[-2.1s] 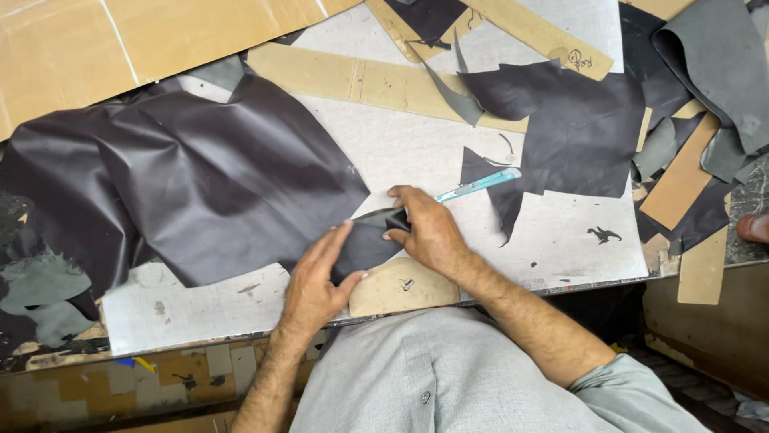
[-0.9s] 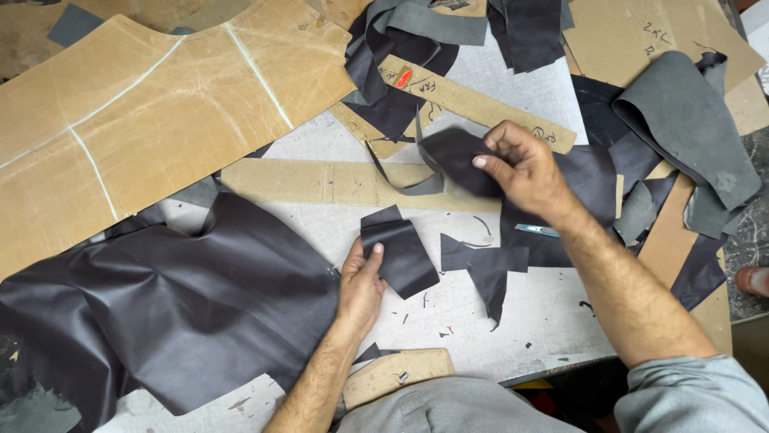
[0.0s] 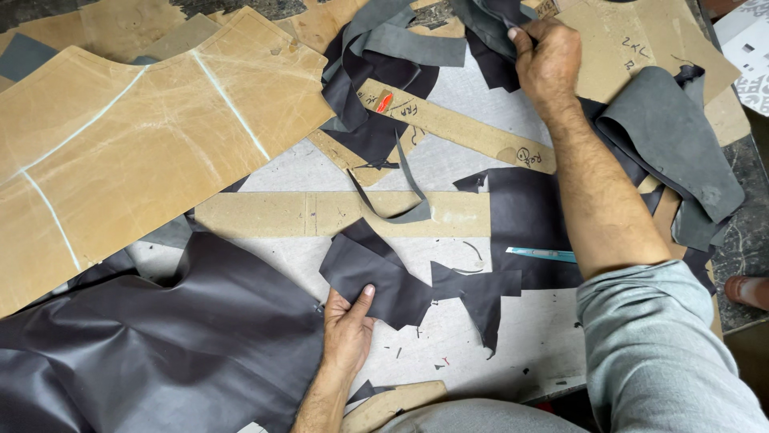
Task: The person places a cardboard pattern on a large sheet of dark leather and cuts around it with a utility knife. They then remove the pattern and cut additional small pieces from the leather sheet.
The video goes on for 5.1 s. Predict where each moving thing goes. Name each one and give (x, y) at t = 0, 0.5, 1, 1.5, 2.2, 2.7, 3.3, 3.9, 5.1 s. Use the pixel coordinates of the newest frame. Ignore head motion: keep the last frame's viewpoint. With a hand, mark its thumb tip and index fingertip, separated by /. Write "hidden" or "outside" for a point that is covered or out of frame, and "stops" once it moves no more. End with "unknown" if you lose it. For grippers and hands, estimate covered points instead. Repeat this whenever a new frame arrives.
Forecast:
stack of cut leather pieces: (375, 275) (377, 275) (377, 279) (377, 279) (379, 279) (380, 284) (381, 283) (382, 284) (373, 294)
left hand: (370, 288)/(368, 271) (370, 285)/(369, 273) (369, 282)/(371, 275) (369, 287)/(371, 289) (371, 286)/(375, 278) (363, 286)/(370, 270) (372, 287)/(371, 267) (373, 287)/(373, 268) (357, 301)/(353, 282)
right hand: (515, 30)/(518, 33) (544, 39)/(535, 56) (424, 164)/(423, 154) (475, 38)/(490, 22) (500, 13)/outside (441, 126)/(440, 119) (507, 39)/(513, 25) (494, 70)/(507, 59) (334, 217)/(329, 199)

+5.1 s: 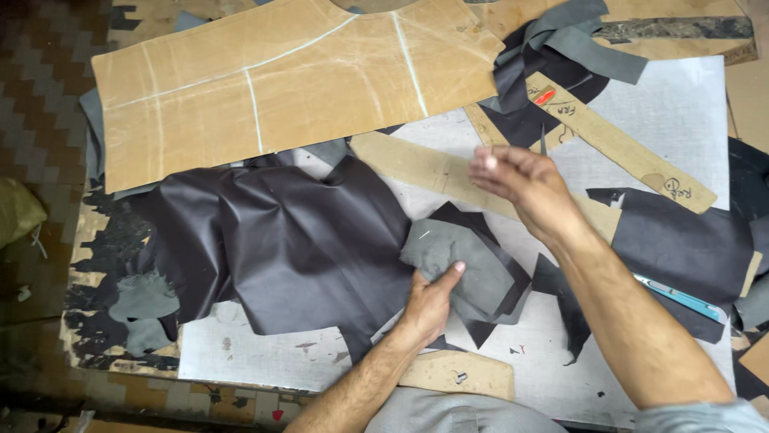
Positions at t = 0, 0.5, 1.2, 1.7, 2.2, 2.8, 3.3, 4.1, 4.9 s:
stack of cut leather pieces: (466, 269) (369, 290) (267, 191) (201, 90) stops
small cardboard pattern: (458, 376) (458, 376) (458, 376) (458, 376) (443, 378) (473, 347) outside outside hidden
large cardboard pattern with white lines: (288, 84) (307, 72) outside (564, 15) (586, 34) (619, 61) stops
left hand: (458, 265)/(456, 249) (363, 297)/(360, 283) (236, 196)/(225, 168) (152, 116)/(110, 120) (375, 365)/(377, 326) (407, 395)/(402, 348) (436, 365)/(439, 339) (439, 365)/(439, 342) (371, 359)/(335, 329)
right hand: (480, 176)/(473, 163) (403, 78)/(406, 80) (516, 15)/(515, 16) (638, 67)/(624, 77) (470, 392)/(478, 345) (510, 377)/(512, 368) outside outside (469, 326)/(476, 297)

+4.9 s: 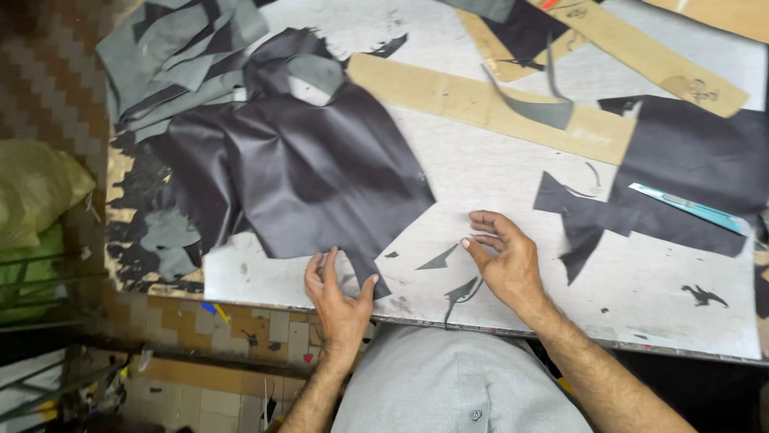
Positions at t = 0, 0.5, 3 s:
large dark leather sheet: (300, 168) (323, 173) (355, 206)
left hand: (373, 279)/(338, 250) (339, 270)/(330, 244) (316, 235)/(285, 227)
right hand: (466, 242)/(473, 215) (410, 212)/(408, 204) outside

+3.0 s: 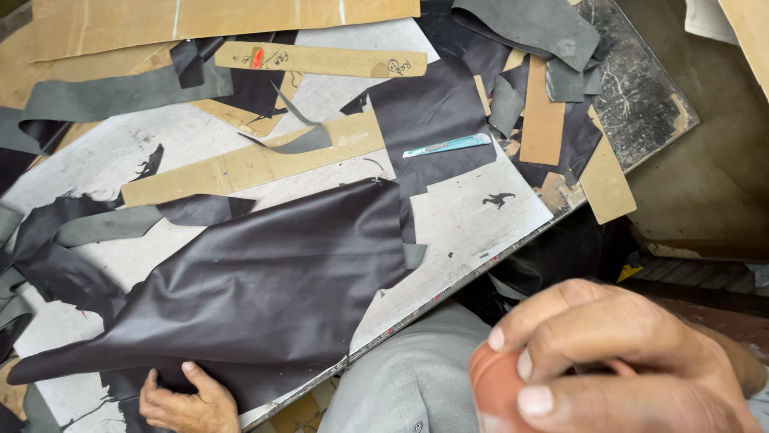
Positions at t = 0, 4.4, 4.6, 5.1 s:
large dark leather sheet: (258, 295) (285, 296) (283, 290) (237, 339)
left hand: (190, 364)/(156, 378) (151, 385)/(118, 405) (156, 392)/(111, 412) outside
right hand: (512, 430)/(517, 376) (508, 172)/(518, 147) (411, 238)/(414, 207) (372, 208)/(363, 185)

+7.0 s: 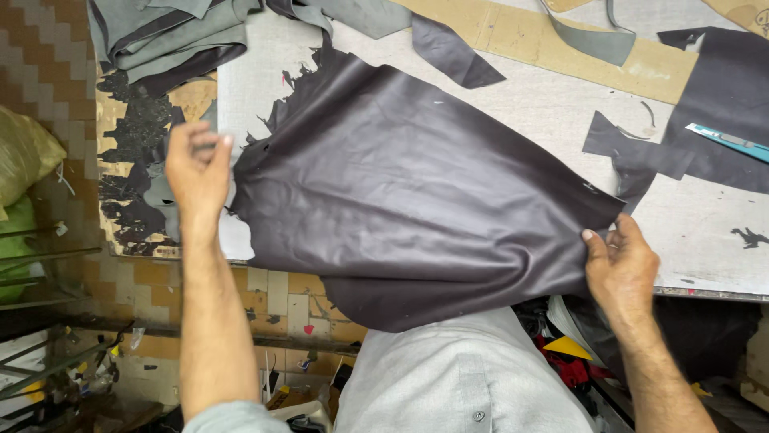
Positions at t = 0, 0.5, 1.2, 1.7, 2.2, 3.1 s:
large dark leather sheet: (415, 198) (445, 189) (379, 180) (387, 175) stops
squarish dark leather offcut: (725, 106) (725, 106) (725, 106) (725, 106) (727, 118) (660, 104)
left hand: (231, 143)/(207, 127) (339, 76)/(313, 83) (195, 111)/(174, 96) (423, 199)/(419, 161) (495, 117)/(491, 58) (387, 122)/(370, 84)
right hand: (590, 236)/(608, 228) (627, 223)/(629, 228) (515, 167)/(542, 148) (492, 190)/(531, 120) outside (600, 167)/(612, 171)

